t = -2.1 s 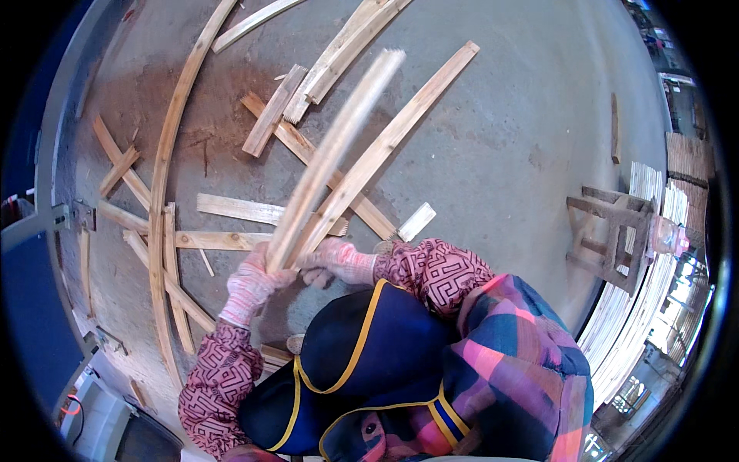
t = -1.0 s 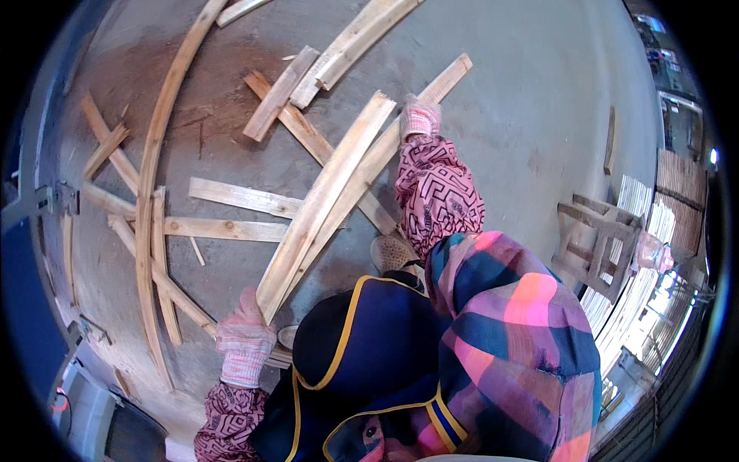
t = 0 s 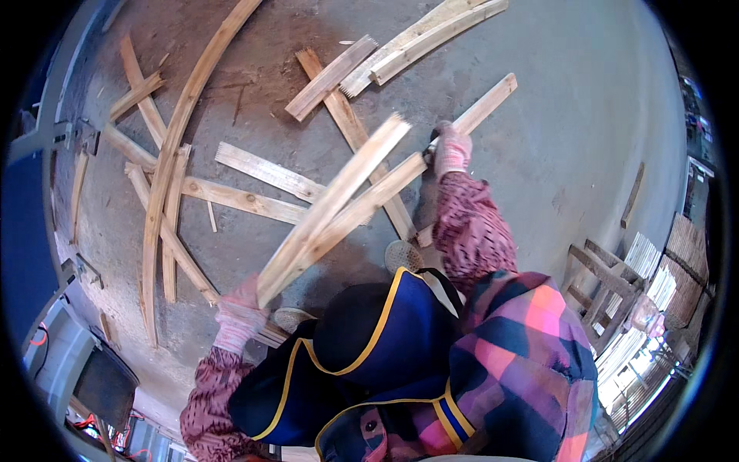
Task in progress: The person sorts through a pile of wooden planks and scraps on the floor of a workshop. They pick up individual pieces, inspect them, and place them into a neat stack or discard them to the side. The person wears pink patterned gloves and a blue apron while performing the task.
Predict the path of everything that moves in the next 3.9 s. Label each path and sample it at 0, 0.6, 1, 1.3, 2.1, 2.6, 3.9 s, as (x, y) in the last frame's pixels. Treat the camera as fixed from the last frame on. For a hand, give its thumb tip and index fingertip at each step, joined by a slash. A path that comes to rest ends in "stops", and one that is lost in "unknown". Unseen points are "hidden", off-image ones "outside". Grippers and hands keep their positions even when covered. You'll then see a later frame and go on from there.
pale wooden plank: (335, 202) (424, 128) (440, 55) stops
knotted wooden plank: (352, 217) (448, 127) (469, 69) stops
short pinkish wooden plank: (476, 113) (516, 142) (487, 135) (424, 105) (250, 195) (297, 142) (169, 245)
left hand: (266, 309)/(253, 276) (393, 181)/(379, 124) (332, 164)/(322, 126) (282, 239)/(272, 221) (258, 203)/(262, 193) (267, 215)/(272, 220) (159, 272)/(149, 262)
right hand: (442, 125)/(449, 132) (489, 157)/(481, 165) (460, 152)/(461, 157) (409, 148)/(404, 131) (290, 240)/(283, 230) (318, 229)/(324, 224) (358, 206)/(358, 197)

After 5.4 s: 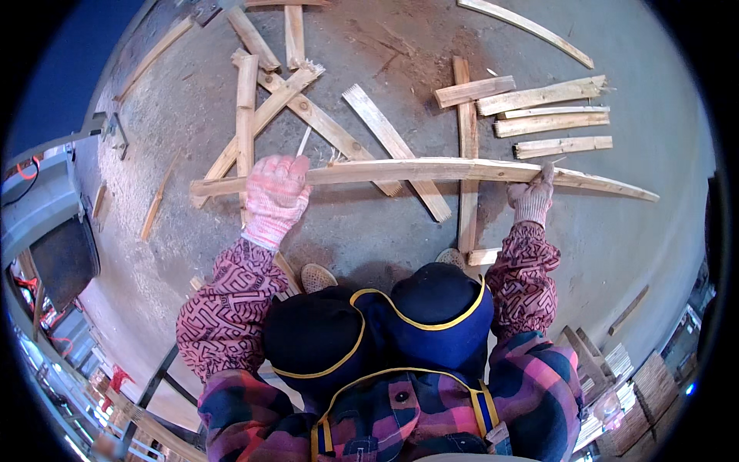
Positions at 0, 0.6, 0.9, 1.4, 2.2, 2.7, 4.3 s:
long finger-jointed wooden strip: (427, 170) (469, 196) (465, 192) (472, 208) (574, 212) (566, 206) (513, 200)
splintered wooden strip piece: hidden hidden hidden hidden (375, 197) outside outside
left hand: (301, 191)/(300, 171) (352, 226)/(340, 210) (375, 211)/(361, 206) (360, 249)/(346, 243) (304, 223)/(301, 210) (464, 56)/(453, 11) (373, 229)/(385, 214)
right hand: (511, 170)/(526, 164) (521, 174)/(525, 192) (545, 169)/(538, 179) (518, 174)/(513, 185) (508, 215)/(508, 216) (512, 218)/(503, 215) (502, 202)/(493, 196)

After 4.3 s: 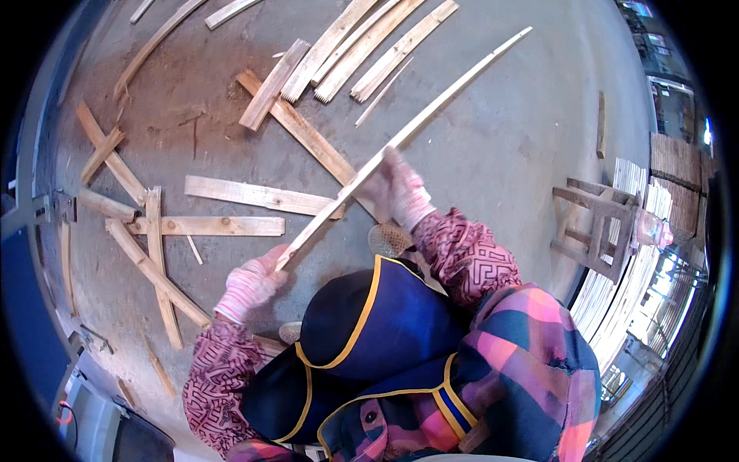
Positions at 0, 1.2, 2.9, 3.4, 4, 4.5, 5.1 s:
long finger-jointed wooden strip: (402, 139) (431, 102) (358, 164) (276, 175) (236, 189) (232, 202) (232, 167)
left hand: (285, 276)/(287, 254) (261, 278)/(250, 269) (289, 307)/(272, 288) (267, 271)/(243, 257) (265, 261)/(236, 238) (260, 252)/(244, 232) (200, 150)/(215, 142)
right hand: (386, 153)/(377, 154) (387, 144)/(382, 147) (384, 110)/(394, 112) (406, 109)/(387, 105) (246, 224)/(260, 220) (230, 198)/(230, 191) (193, 90)/(199, 99)

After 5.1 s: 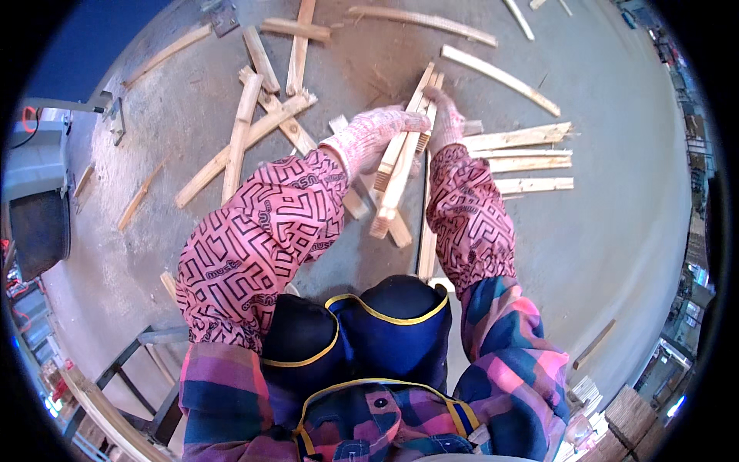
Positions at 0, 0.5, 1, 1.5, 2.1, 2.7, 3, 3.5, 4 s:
long finger-jointed wooden strip: (406, 148) (430, 122) (457, 115) (416, 88) (422, 95) (421, 114) (414, 79) (384, 78) (330, 83)
left hand: (429, 123)/(422, 126) (435, 95)/(429, 101) (452, 78)/(451, 95) (440, 50)/(445, 72) (435, 62)/(440, 72) (445, 86)/(446, 82) (394, 143)/(415, 97) (361, 104)/(348, 107) (320, 110)/(330, 78)
right hand: (430, 85)/(419, 91) (421, 84)/(412, 76) (433, 86)/(420, 82) (399, 75)/(400, 72) (413, 98)/(412, 66) (413, 83)/(412, 67) (429, 78)/(407, 70) (349, 146)/(370, 123) (330, 178)/(351, 131)

